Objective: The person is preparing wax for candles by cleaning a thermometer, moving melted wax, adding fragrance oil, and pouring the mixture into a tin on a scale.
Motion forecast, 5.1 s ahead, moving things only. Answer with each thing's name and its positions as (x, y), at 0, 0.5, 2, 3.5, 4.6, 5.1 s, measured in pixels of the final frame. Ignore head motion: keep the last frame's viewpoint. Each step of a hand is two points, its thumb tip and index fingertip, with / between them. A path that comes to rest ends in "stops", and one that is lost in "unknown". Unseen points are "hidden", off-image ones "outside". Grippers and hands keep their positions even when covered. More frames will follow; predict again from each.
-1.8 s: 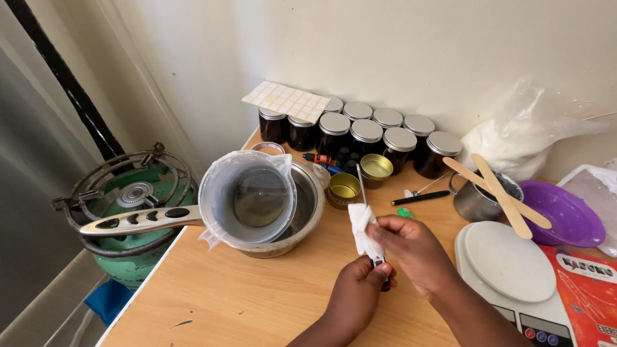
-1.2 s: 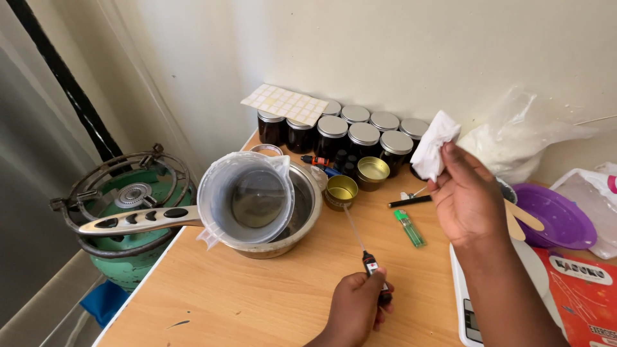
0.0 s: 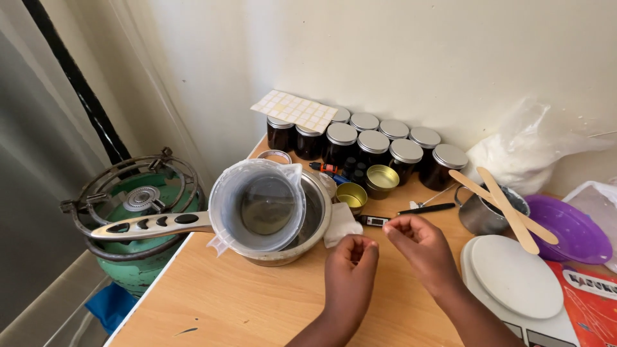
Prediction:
white paper tissue: (341, 225) (346, 247) (385, 236) (363, 260) (368, 260) (365, 264)
left hand: (373, 244)/(377, 248) (404, 281)/(386, 301) (337, 221)/(373, 217) (363, 258)/(371, 235) (361, 231)/(365, 245) (359, 232)/(360, 260)
right hand: (386, 228)/(386, 227) (360, 234)/(363, 226) (370, 279)/(358, 226) (399, 239)/(387, 223) (386, 261)/(391, 220) (384, 257)/(399, 219)

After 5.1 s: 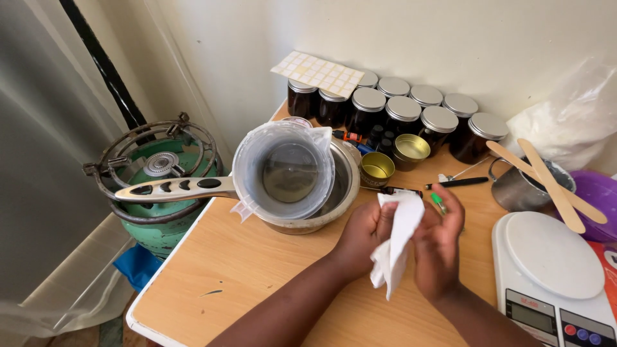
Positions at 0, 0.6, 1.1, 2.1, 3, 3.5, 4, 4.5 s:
white paper tissue: (397, 236) (392, 237) (409, 247) (430, 197) (432, 246) (447, 254) (408, 235) (409, 227)
left hand: (393, 203)/(391, 231) (390, 200)/(402, 208) (410, 221)/(436, 232) (396, 211)/(390, 219) (441, 264)/(453, 239) (404, 241)/(418, 243) (413, 240)/(408, 226) (395, 227)/(399, 219)
right hand: (419, 229)/(435, 191) (422, 236)/(432, 206) (416, 214)/(418, 242) (483, 172)/(502, 169) (424, 191)/(435, 223) (386, 262)/(366, 240) (403, 222)/(407, 186) (448, 197)/(442, 175)

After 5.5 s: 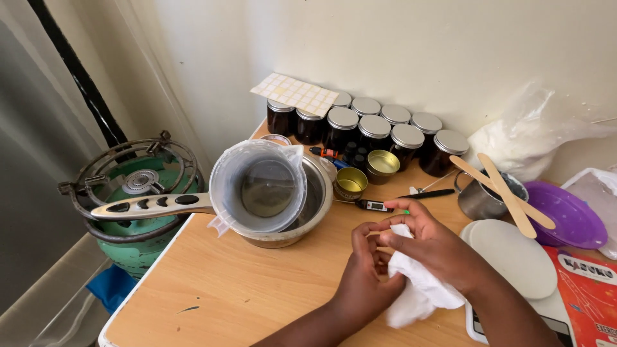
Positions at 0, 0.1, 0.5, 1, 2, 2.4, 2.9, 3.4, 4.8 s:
white paper tissue: (418, 284) (413, 290) (395, 258) (369, 229) (374, 251) (372, 243) (376, 247) (382, 256) (386, 264)
left hand: (402, 271)/(386, 231) (402, 277)/(394, 241) (355, 243)/(386, 238) (338, 218)/(353, 225) (369, 241)/(369, 234) (355, 217)/(368, 229) (387, 252)/(380, 231) (362, 253)/(375, 245) (374, 241)/(375, 240)
right hand: (389, 235)/(384, 207) (383, 234)/(394, 196) (357, 244)/(352, 276) (346, 248)/(339, 230) (381, 224)/(383, 227) (375, 260)/(372, 250) (382, 230)/(374, 238) (400, 229)/(400, 232) (385, 257)/(387, 253)

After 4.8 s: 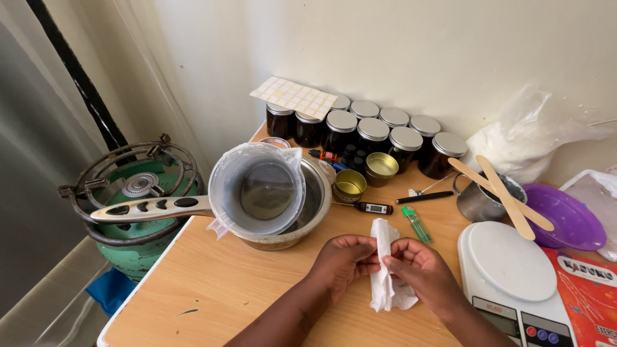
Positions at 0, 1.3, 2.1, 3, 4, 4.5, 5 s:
white paper tissue: (388, 267) (384, 252) (382, 262) (367, 257) (366, 267) stops
clear plastic measuring jug: (256, 189) (256, 189) (256, 189) (256, 189) (251, 177) (251, 122) (289, 124)
left hand: (375, 244)/(376, 243) (364, 252)/(368, 238) (368, 269)/(381, 243) (371, 282)/(358, 241) (226, 203)/(219, 218) (213, 154)/(209, 166) (248, 146)/(247, 161)
right hand: (386, 260)/(388, 256) (450, 236)/(463, 224) (413, 243)/(412, 234) (370, 276)/(374, 241) (365, 274)/(374, 239) (365, 273)/(374, 239) (371, 267)/(383, 231)

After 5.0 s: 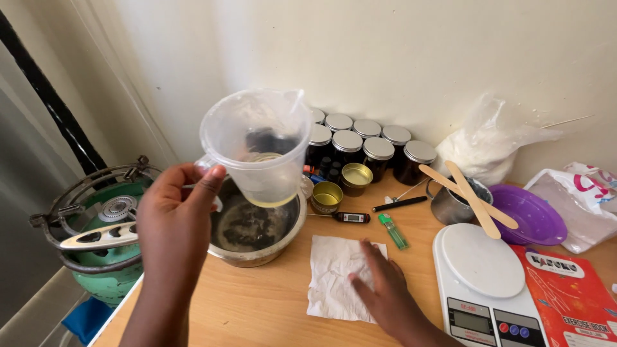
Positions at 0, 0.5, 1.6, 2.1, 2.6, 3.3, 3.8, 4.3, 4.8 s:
clear plastic measuring jug: (258, 145) (376, 216) (371, 254) stops
steel saucepan with long handle: (251, 218) (251, 218) (240, 220) (235, 211) (147, 176) (92, 179) (82, 172) stops
left hand: (218, 168)/(218, 182) (339, 231)/(331, 249) (104, 212)/(115, 221) (81, 211)/(100, 220) outside/(7, 215) outside outside outside outside
right hand: (352, 277)/(363, 241) (436, 244)/(436, 227) unknown

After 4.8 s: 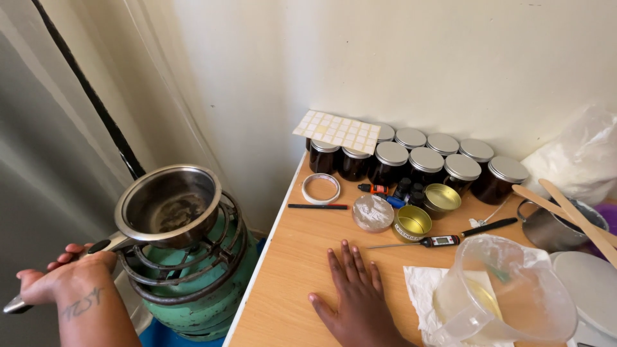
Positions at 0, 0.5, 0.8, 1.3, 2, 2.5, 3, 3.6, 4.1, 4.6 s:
white paper tissue: (448, 307) (448, 307) (448, 307) (448, 307) (448, 307) (448, 307) (448, 321) (440, 314) stops
clear plastic measuring jug: (501, 294) (501, 294) (501, 294) (501, 294) (501, 294) (506, 298) (457, 290) (463, 298) (460, 295) (467, 298)
steel saucepan with long handle: (170, 205) (168, 208) (170, 209) (180, 215) stops
left hand: (25, 279)/(52, 276) (30, 271)/(45, 271) (39, 267)/(52, 272) (89, 275)/(131, 282) (404, 265)/(406, 261) outside/(459, 334) (424, 291)/(419, 289) (421, 284)/(410, 271) (411, 278)/(400, 271) (417, 280)/(404, 274)
right hand: (312, 299)/(331, 252) (312, 300)/(330, 252) (312, 299)/(330, 251) (319, 299)/(336, 252) outside/(616, 250) (585, 292)/(533, 268) (534, 289)/(505, 293) (528, 217)/(510, 209) (418, 192)/(417, 185) (400, 190)/(402, 185)

